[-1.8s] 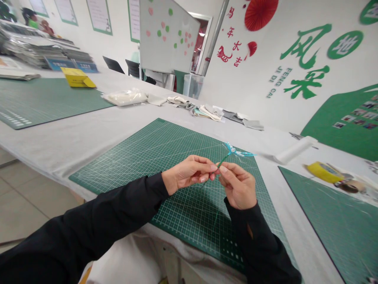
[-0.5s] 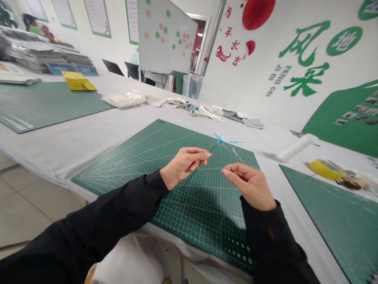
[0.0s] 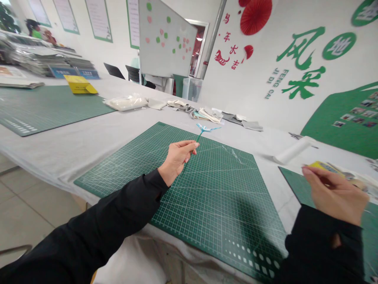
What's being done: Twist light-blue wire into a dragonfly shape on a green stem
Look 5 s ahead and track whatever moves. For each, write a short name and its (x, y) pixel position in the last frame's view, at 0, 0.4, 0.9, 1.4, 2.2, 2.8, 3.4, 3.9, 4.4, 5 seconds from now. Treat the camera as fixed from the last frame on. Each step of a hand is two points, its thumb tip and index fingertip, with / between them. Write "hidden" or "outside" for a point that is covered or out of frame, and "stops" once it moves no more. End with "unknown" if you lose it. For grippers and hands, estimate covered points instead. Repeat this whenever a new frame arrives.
light-blue beaded dragonfly on green stem: (202, 132) (219, 145) (218, 148) (223, 157) (231, 198) (233, 217) (239, 209) (240, 212) (241, 219) (238, 191)
left hand: (199, 145)/(199, 146) (212, 156)/(209, 157) (210, 159)/(209, 159) (211, 165)/(211, 165) (211, 194)/(213, 196) (213, 208)/(216, 209) (216, 202)/(218, 202) (217, 205)/(219, 205) (218, 210)/(220, 211) (216, 190)/(216, 191)
right hand: (306, 171)/(308, 169) (231, 162)/(229, 153) (234, 165)/(232, 166) (243, 171)/(245, 168) (243, 170)/(249, 170) (227, 169)/(229, 169) (225, 165)/(227, 167) (225, 165)/(226, 167) (220, 165)/(220, 168) (228, 162)/(229, 166)

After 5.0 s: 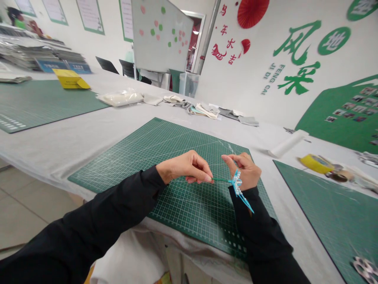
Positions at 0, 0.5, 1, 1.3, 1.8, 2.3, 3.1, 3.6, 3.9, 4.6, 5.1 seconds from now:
light-blue beaded dragonfly on green stem: (233, 182) (225, 150) (216, 138) (213, 139) (216, 142) (219, 145) (222, 148) (218, 150) stops
left hand: (212, 181)/(211, 182) (212, 158)/(208, 160) (203, 148)/(204, 149) (202, 147)/(201, 149) (204, 150)/(204, 150) (209, 155)/(207, 155) (214, 157)/(211, 161) (211, 163)/(210, 167) (211, 162)/(209, 166) (211, 161)/(210, 163) (211, 162)/(210, 167)
right hand: (223, 155)/(225, 159) (221, 158)/(225, 166) (216, 159)/(221, 168) (211, 162)/(211, 168) (227, 153)/(218, 150) (210, 158)/(209, 157) (212, 155)/(212, 153) (212, 159)/(210, 159) (210, 158)/(209, 159) (212, 159)/(210, 157) (212, 158)/(211, 160)

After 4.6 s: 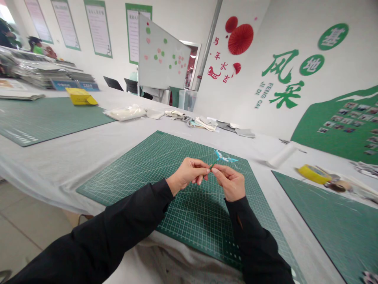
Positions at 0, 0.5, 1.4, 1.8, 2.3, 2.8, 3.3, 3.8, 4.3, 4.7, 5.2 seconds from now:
light-blue beaded dragonfly on green stem: (217, 159) (219, 161) (222, 161) (218, 161) (213, 161) (220, 157) (220, 158) (210, 147) (212, 149) (219, 158) (220, 159)
left hand: (213, 171)/(212, 173) (214, 173)/(212, 178) (216, 175)/(216, 179) (213, 175)/(213, 179) (211, 176)/(210, 179) (214, 170)/(211, 174) (214, 172)/(212, 173) (207, 161)/(207, 161) (207, 162)/(208, 163) (211, 169)/(213, 168) (211, 169)/(212, 168)
right hand: (213, 169)/(212, 168) (214, 169)/(213, 170) (216, 169)/(215, 170) (212, 170)/(211, 171) (209, 170)/(208, 173) (214, 170)/(212, 168) (217, 171)/(213, 168) (222, 171)/(218, 168) (225, 170)/(223, 165) (216, 169)/(212, 161) (212, 171)/(209, 170)

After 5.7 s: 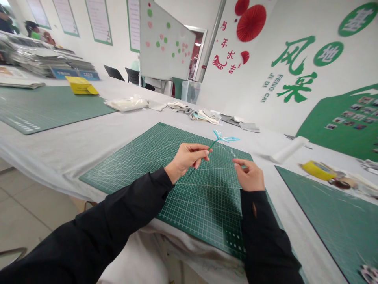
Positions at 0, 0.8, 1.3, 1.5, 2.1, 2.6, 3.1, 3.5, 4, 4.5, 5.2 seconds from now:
light-blue beaded dragonfly on green stem: (217, 140) (224, 149) (228, 153) (227, 153) (228, 155) (228, 154) (226, 150) (226, 151) (221, 159) (222, 185) (238, 177)
left hand: (210, 152)/(211, 152) (216, 162)/(216, 161) (218, 165)/(218, 165) (219, 165)/(216, 167) (218, 171)/(216, 175) (218, 169)/(215, 172) (217, 163)/(214, 167) (215, 161)/(214, 165) (207, 161)/(208, 164) (205, 178)/(210, 181) (217, 174)/(222, 176)
right hand: (236, 164)/(233, 160) (214, 166)/(213, 161) (218, 162)/(217, 158) (218, 163)/(217, 163) (221, 166)/(219, 168) (220, 165)/(218, 165) (220, 164)/(218, 164) (221, 165)/(219, 167) (230, 166)/(228, 165) (237, 161)/(237, 158) (229, 159)/(229, 161)

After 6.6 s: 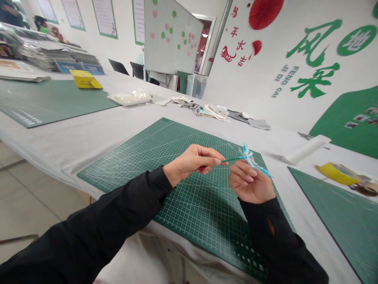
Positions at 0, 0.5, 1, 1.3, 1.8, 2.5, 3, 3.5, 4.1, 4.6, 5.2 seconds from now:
light-blue beaded dragonfly on green stem: (243, 158) (242, 152) (246, 161) (253, 174) (258, 190) (253, 171) (242, 149) (235, 143) (234, 144) (231, 148) (226, 171)
left hand: (223, 163)/(224, 164) (223, 160)/(224, 162) (224, 165)/(226, 167) (227, 175)/(229, 176) (230, 187)/(233, 191) (228, 174)/(229, 175) (227, 159)/(223, 162) (222, 153)/(219, 155) (220, 153)/(219, 154) (213, 154)/(219, 155) (212, 164)/(214, 169)
right hand: (244, 159)/(249, 172) (223, 167)/(224, 179) (228, 164)/(231, 176) (229, 164)/(234, 172) (230, 166)/(236, 175) (231, 163)/(238, 172) (229, 162)/(235, 176) (230, 164)/(237, 180) (231, 170)/(236, 180) (225, 171)/(230, 177) (233, 169)/(238, 171)

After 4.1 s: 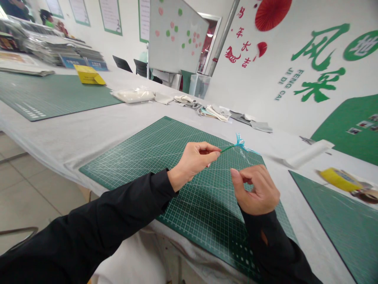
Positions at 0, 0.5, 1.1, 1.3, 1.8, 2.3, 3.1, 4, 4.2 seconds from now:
light-blue beaded dragonfly on green stem: (237, 145) (234, 149) (227, 172) (231, 179) (243, 201) (222, 134) (235, 145) (233, 143) (238, 144)
left hand: (223, 153)/(222, 154) (216, 155)/(221, 155) (214, 164)/(215, 169) (218, 169)/(218, 173) (227, 188)/(227, 190) (212, 145)/(214, 146) (222, 156)/(223, 155) (221, 153)/(223, 153) (224, 157)/(224, 156)
right hand: (234, 171)/(239, 182) (227, 172)/(232, 178) (236, 170)/(240, 172) (239, 169)/(244, 171) (249, 164)/(248, 169) (250, 165)/(249, 170) (228, 173)/(221, 176) (236, 164)/(234, 166) (235, 162)/(236, 164)

